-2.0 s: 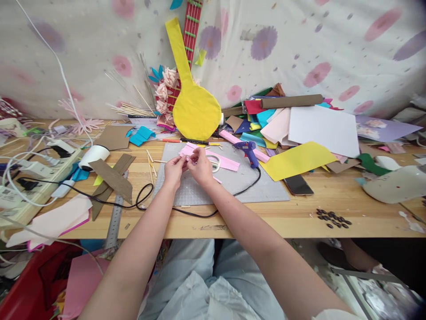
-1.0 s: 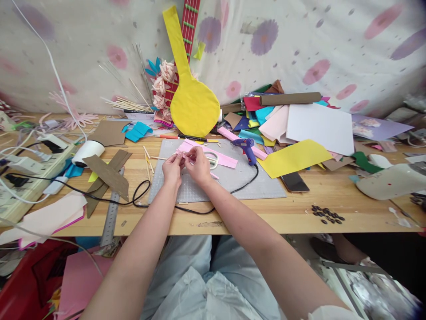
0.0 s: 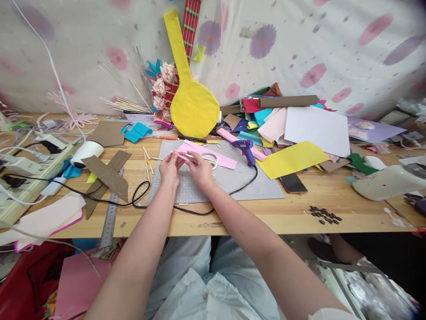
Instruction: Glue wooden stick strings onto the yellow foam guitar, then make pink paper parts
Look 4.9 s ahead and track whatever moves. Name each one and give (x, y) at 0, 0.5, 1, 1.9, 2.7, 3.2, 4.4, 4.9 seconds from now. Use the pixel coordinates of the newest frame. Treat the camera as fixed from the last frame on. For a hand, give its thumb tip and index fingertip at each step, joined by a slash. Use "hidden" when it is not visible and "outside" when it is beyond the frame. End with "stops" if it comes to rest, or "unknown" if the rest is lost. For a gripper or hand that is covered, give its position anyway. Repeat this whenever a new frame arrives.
thin rolled pink paper stick: (192, 164) (190, 163) (191, 166) (190, 166) (186, 160) (184, 161) (180, 162) (186, 164)
left hand: (177, 151)/(178, 152) (175, 150)/(175, 153) (177, 151)/(176, 154) (173, 150)/(175, 154) (181, 153)/(180, 155) (180, 154)/(177, 157) (184, 156)/(177, 157) (175, 152)/(175, 157)
right hand: (187, 161)/(186, 153) (184, 160)/(183, 154) (186, 162)/(184, 155) (183, 164)/(185, 158) (189, 162)/(191, 156) (188, 163)/(190, 158) (194, 168)/(196, 163) (199, 171)/(200, 168)

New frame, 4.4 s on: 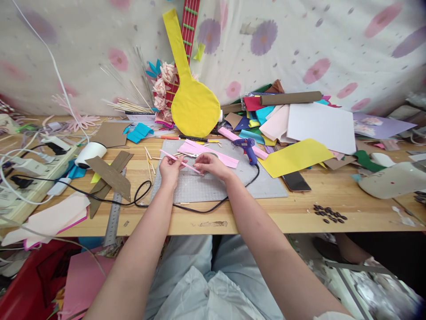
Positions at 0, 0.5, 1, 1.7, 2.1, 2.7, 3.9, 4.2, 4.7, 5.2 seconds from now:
thin rolled pink paper stick: (180, 162) (187, 163) (191, 166) (194, 170) (200, 168) (204, 170) stops
white-handled scissors: (196, 156) (196, 156) (196, 156) (200, 157) (204, 156) (207, 162) stops
left hand: (185, 156)/(178, 157) (175, 152)/(176, 156) (174, 153)/(174, 156) (179, 155)/(177, 156) (181, 156)/(181, 156) (185, 159)/(185, 157) stops
right hand: (195, 167)/(197, 162) (199, 171)/(201, 167) (200, 173)/(200, 173) (207, 164)/(206, 158) (207, 160)/(211, 155) (213, 167)/(215, 158) stops

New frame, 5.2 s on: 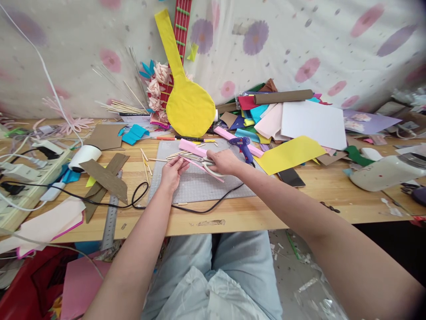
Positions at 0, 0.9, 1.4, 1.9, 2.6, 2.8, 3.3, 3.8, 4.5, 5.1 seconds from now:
thin rolled pink paper stick: (202, 168) (188, 168) (180, 170) (183, 165) (185, 164) (187, 164) (187, 163) (178, 160) (171, 163) (167, 161)
white-handled scissors: (204, 162) (219, 153) (217, 146) stops
left hand: (183, 159)/(183, 157) (172, 155)/(172, 155) (166, 154)/(167, 151) (166, 156)/(164, 155) (166, 153)/(165, 156) (172, 153)/(172, 154) (171, 153)/(174, 154) (175, 154)/(177, 153) (180, 155)/(179, 157) (179, 158)/(181, 158)
right hand: (206, 167)/(209, 159) (220, 155)/(226, 150) (219, 148)/(223, 144) (192, 156)/(194, 156) (195, 168)/(193, 168) (196, 167)/(193, 168) (194, 167)/(192, 168) (195, 165)/(195, 171) (195, 166)/(196, 174) (218, 147)/(220, 141)

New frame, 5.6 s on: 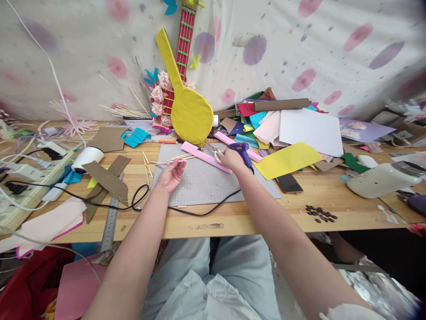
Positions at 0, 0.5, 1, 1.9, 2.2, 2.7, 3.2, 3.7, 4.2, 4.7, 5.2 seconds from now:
thin rolled pink paper stick: (166, 163) (169, 163) (168, 163) (169, 162) (169, 162) (170, 161) (170, 161) (170, 162) (170, 162) (170, 162) (186, 150)
white-handled scissors: (217, 155) (215, 153) (201, 172) (202, 171) (201, 172) (204, 169) (200, 172) (199, 172) (200, 172) (205, 168) (217, 157)
right hand: (218, 156)/(222, 158) (210, 159)/(217, 157) (196, 177)/(202, 172) (197, 176)/(204, 172) (197, 177)/(203, 174) (200, 172)/(207, 171) (198, 177)/(204, 172) (198, 176)/(205, 173) (199, 176)/(205, 173) (202, 170)/(210, 170) (212, 162)/(218, 167)

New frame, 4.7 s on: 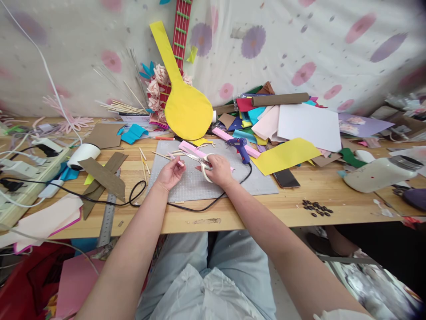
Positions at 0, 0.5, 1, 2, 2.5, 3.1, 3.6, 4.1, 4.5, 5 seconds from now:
thin rolled pink paper stick: (167, 158) (183, 146) (184, 165) (169, 163) stops
white-handled scissors: (202, 164) (214, 153) (205, 152) (195, 170) (198, 168) (195, 169) (199, 167) (196, 169) (200, 167) (196, 170)
left hand: (180, 158)/(180, 159) (180, 153)/(184, 154) (186, 170)/(187, 169) (181, 164)/(184, 161) (180, 162)/(184, 163) (180, 164)/(183, 167) (180, 163)/(182, 165) (179, 163)/(179, 168) (181, 163)/(182, 164) (180, 164)/(180, 163)
right hand: (199, 166)/(207, 166) (209, 158)/(215, 163) (192, 160)/(198, 157) (188, 177)/(197, 174) (192, 173)/(201, 172) (190, 175)/(198, 171) (194, 173)/(201, 169) (193, 174)/(200, 171) (195, 170)/(202, 169) (192, 175)/(200, 172)

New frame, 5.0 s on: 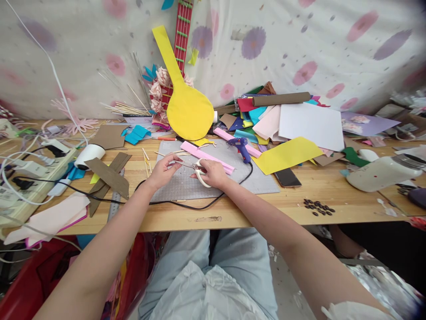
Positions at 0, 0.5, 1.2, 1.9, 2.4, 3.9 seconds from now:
white-handled scissors: (198, 169) (200, 167) (200, 165) (217, 152) (220, 152) (214, 144)
left hand: (182, 164)/(182, 163) (182, 163)/(181, 161) (181, 161)/(180, 161) (167, 153)/(170, 150) unknown
right hand: (193, 174)/(201, 172) (194, 173)/(201, 170) (196, 168)/(204, 168) (219, 155)/(223, 152) (219, 155)/(224, 157) (212, 146)/(214, 148)

